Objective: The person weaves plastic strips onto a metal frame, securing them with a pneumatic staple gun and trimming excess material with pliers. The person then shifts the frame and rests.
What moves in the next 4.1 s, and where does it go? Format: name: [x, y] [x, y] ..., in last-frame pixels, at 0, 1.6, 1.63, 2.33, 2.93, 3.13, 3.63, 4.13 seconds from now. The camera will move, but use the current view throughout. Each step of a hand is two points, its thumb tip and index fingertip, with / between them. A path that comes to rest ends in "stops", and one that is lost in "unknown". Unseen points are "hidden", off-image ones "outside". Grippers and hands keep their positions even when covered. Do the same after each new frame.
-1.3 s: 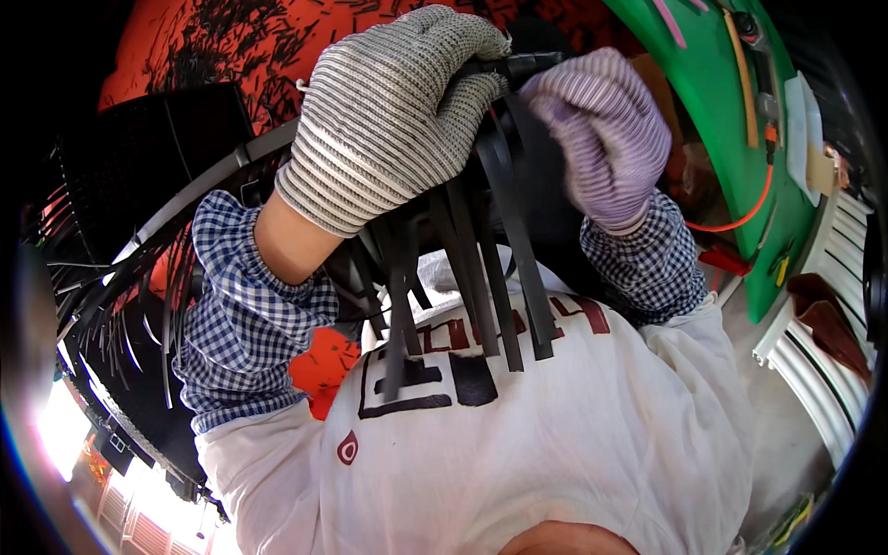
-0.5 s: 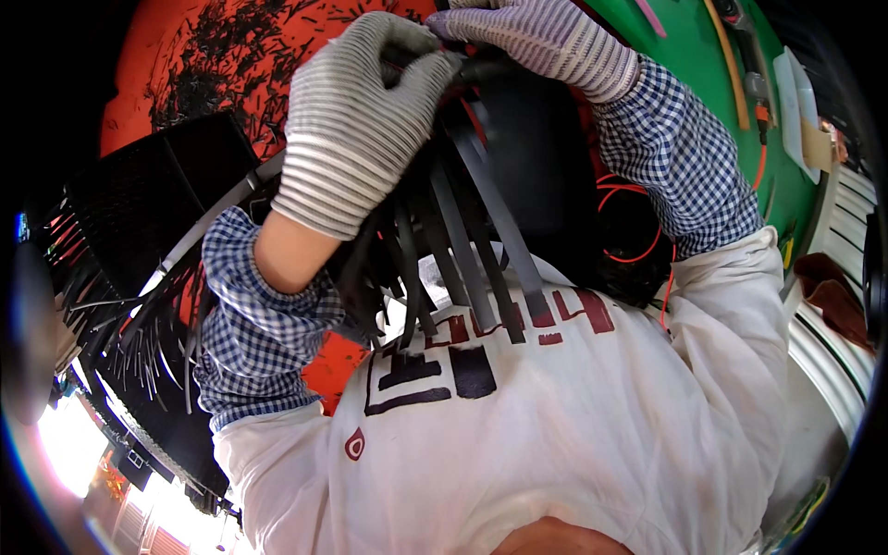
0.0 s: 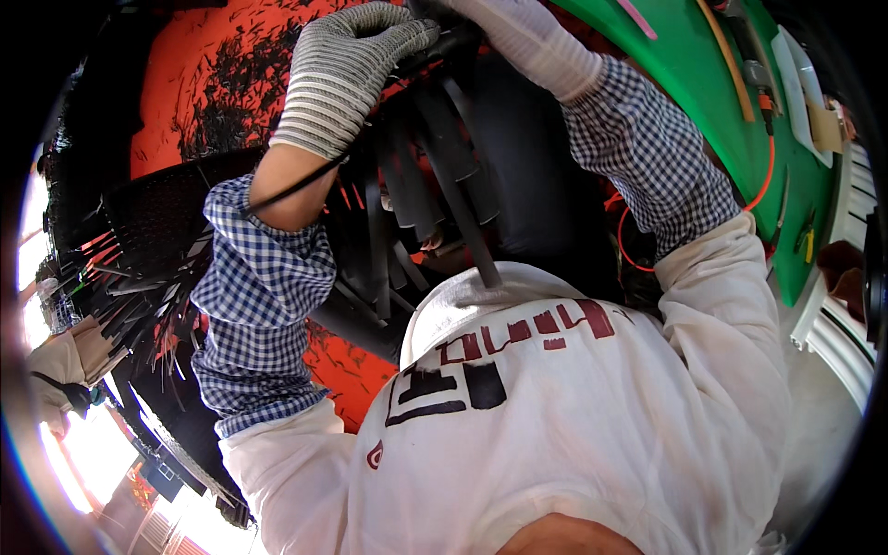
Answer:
metal frame woven with black plastic strips: [405, 173] [385, 144] [383, 146] [391, 187] [412, 169] [415, 165] stops
gray and red pneumatic staple gun: [749, 44] [749, 44] [749, 44] [725, 26] [821, 108] [662, 130] [514, 175] [511, 168]
left hand: [409, 34]/[402, 19] [389, 28]/[379, 25] [391, 26]/[382, 25] [423, 42]/[402, 41] [432, 24]/[410, 24] [431, 20]/[408, 26] [439, 18]/[412, 29] [439, 17]/[411, 30]
right hand: outside [432, 35]/outside [475, 14]/outside [724, 41]/[741, 34] [768, 111]/[767, 107] [659, 156]/[664, 91] [552, 208]/[534, 132] [554, 199]/[533, 124]

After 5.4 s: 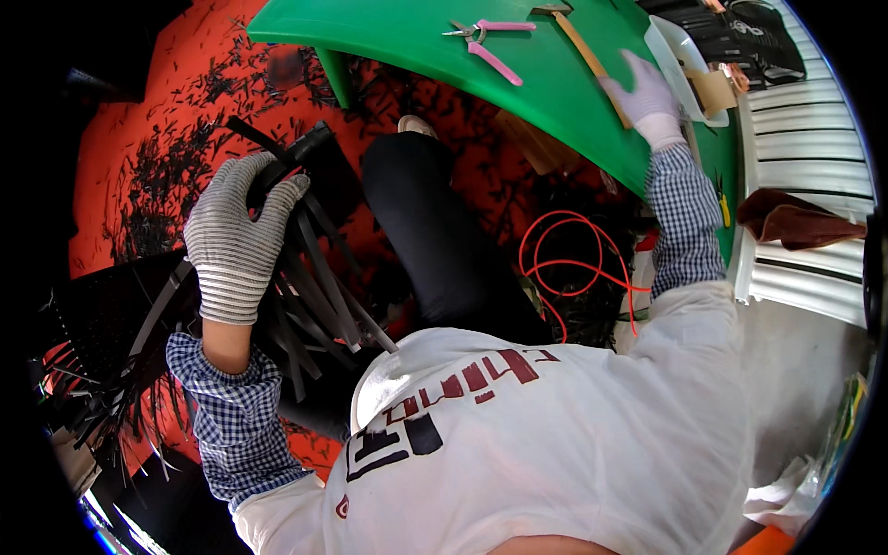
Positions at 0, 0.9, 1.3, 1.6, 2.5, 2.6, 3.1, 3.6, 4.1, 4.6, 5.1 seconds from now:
metal frame woven with black plastic strips: [308, 250] [305, 276] [302, 278] [311, 269] [320, 286] [326, 286] [334, 297] [346, 287] [339, 288] [343, 294] [337, 304]
pink-handled pliers: [488, 43] [350, 127] [342, 129] [495, 35] [557, 73] stops
left hand: [299, 183]/[272, 164] [301, 175]/[262, 152] [299, 173]/[264, 147] [283, 172]/[266, 144] [308, 188]/[292, 162] [316, 188]/[296, 164] [339, 207]/[301, 190] [311, 202]/[300, 172] [324, 187]/[317, 157] [352, 222]/[357, 195] [345, 229]/[356, 195]
right hand: [600, 76]/[621, 46] [385, 124]/[315, 95] [378, 127]/[314, 104] [480, 45]/[486, 3] [327, 167]/[314, 161] [319, 165]/[308, 155] [274, 155]/[290, 149] [295, 160]/[320, 166] [334, 191]/[318, 181] [386, 238]/[356, 238] [385, 255]/[357, 256]

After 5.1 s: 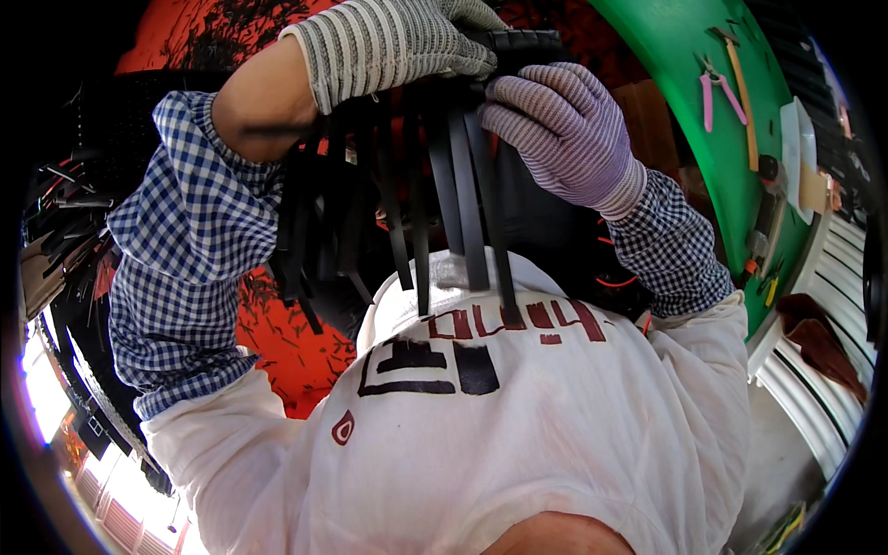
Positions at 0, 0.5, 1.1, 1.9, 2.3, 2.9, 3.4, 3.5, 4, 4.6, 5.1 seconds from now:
metal frame woven with black plastic strips: [413, 160] [406, 176] [424, 162] [445, 140] [416, 105] [449, 86] [415, 74] [406, 74] [400, 92] [410, 82] [416, 84]
gray and red pneumatic staple gun: [767, 211] [767, 211] [767, 211] [767, 211] [767, 211] [767, 211] [767, 211] [770, 156] [815, 204] [611, 75] [554, 101]
left hand: [485, 68]/[505, 46] [493, 41]/[498, 46] [468, 31]/outside [479, 14]/outside outside outside outside outside outside outside outside
right hand: [508, 129]/[480, 109] [502, 81]/[486, 62] [548, 41]/[551, 12] outside outside outside [780, 139]/[797, 155] [779, 148]/[792, 170] [800, 195]/[814, 202] [600, 122]/[638, 29] [558, 133]/[578, 52]

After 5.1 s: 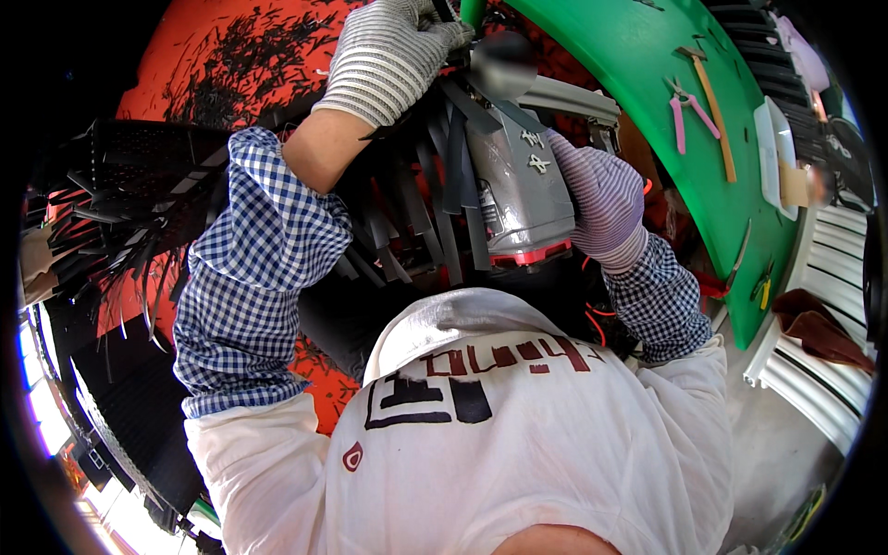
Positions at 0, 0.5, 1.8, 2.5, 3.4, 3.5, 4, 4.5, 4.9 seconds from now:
metal frame woven with black plastic strips: [413, 164] [413, 166] [406, 161] [398, 173] [423, 164] [424, 165] [424, 197] [434, 212] [437, 224]
gray and red pneumatic staple gun: [524, 169] [516, 170] hidden hidden [751, 230] stops
pink-handled pliers: [685, 110] [685, 110] [685, 110] [521, 52] [687, 115] [684, 127] stops
left hand: [460, 30]/[442, 36] [457, 29]/[439, 34] [444, 77]/[406, 43] [447, 80]/[389, 46] [436, 69]/[423, 36] [437, 67]/[424, 35] [452, 97]/[441, 62] [476, 122]/[443, 91] [480, 131]/[453, 99]
right hand: [531, 194]/[540, 127] [538, 198]/[534, 129] [712, 152]/[744, 140] [558, 78]/[523, 11] [673, 102]/[690, 82] [675, 104]/[692, 84] [493, 116]/[480, 93] [484, 48]/[479, 61] [460, 32]/[461, 53]

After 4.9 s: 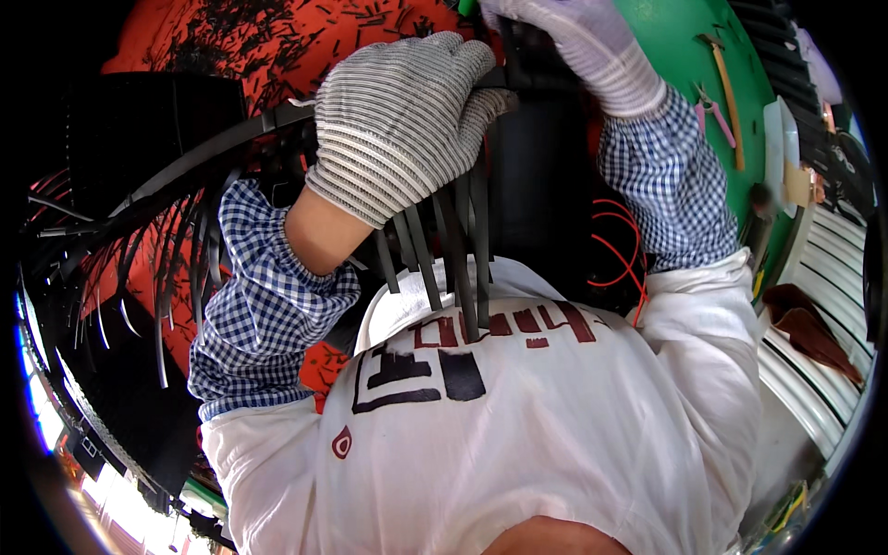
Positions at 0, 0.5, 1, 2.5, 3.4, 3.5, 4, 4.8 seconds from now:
metal frame woven with black plastic strips: [447, 194] [439, 183] [430, 190] [423, 194] [434, 207] [430, 201] [404, 187] [407, 179]
gray and red pneumatic staple gun: [760, 222] [760, 222] [760, 222] [760, 222] [760, 222] [760, 222] [760, 222] [804, 237]
left hand: [499, 96]/[471, 57] [476, 86]/[492, 49] [477, 82]/[477, 61] [469, 61]/[457, 57] [456, 98]/[461, 74] [461, 93]/[457, 64] [427, 87]/[426, 79] [423, 52]/[421, 45]
right hand: outside/[482, 9] [455, 52]/[450, 69] [502, 134]/[489, 113] [501, 128]/[502, 109] [492, 44]/[501, 47] [471, 42]/[489, 51] [670, 59]/[680, 54] [799, 218]/[806, 221]

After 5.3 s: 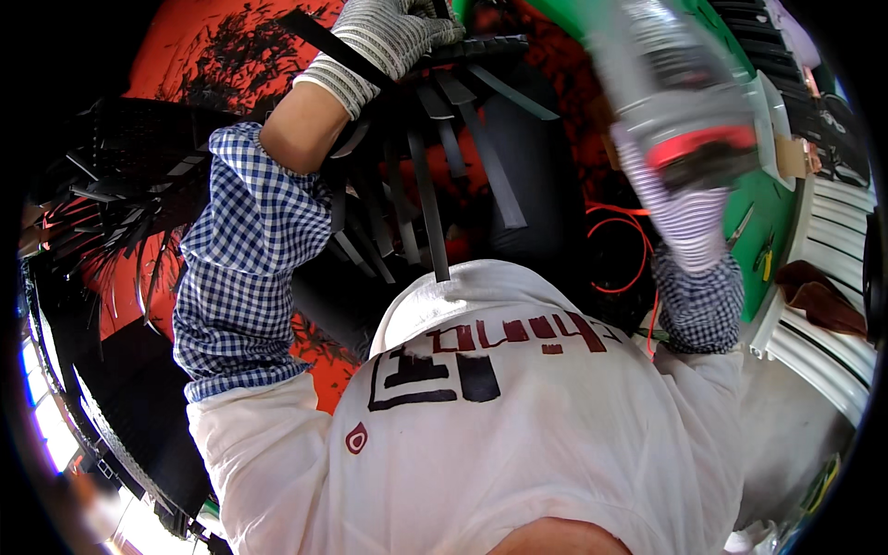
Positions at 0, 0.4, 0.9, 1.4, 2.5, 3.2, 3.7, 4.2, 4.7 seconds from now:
metal frame woven with black plastic strips: [423, 153] [428, 147] [440, 147] [436, 147] [413, 157] [425, 158] [445, 156] [449, 163] [449, 183]
gray and red pneumatic staple gun: [673, 90] [504, 171] [525, 175] [539, 175] [760, 155] stops
pink-handled pliers: [695, 104] [695, 104] [695, 104] [695, 104] [688, 109] [541, 49] [647, 46] [685, 107] [685, 107]
left hand: [448, 25]/[437, 26] [465, 23]/[445, 22] [477, 26]/[448, 26] [476, 22]/[456, 24] [453, 82]/[417, 46] [477, 83]/[425, 38] [463, 69]/[440, 34] [463, 75]/[456, 38] [487, 92]/[461, 56]
right hand: [623, 146]/[648, 94] [550, 214]/[533, 131] [559, 218]/[550, 137] [566, 213]/[562, 138] [675, 119]/[698, 88] [556, 71]/[524, 12] [621, 55]/[639, 23] [567, 83]/[566, 41] [519, 58]/[535, 51]

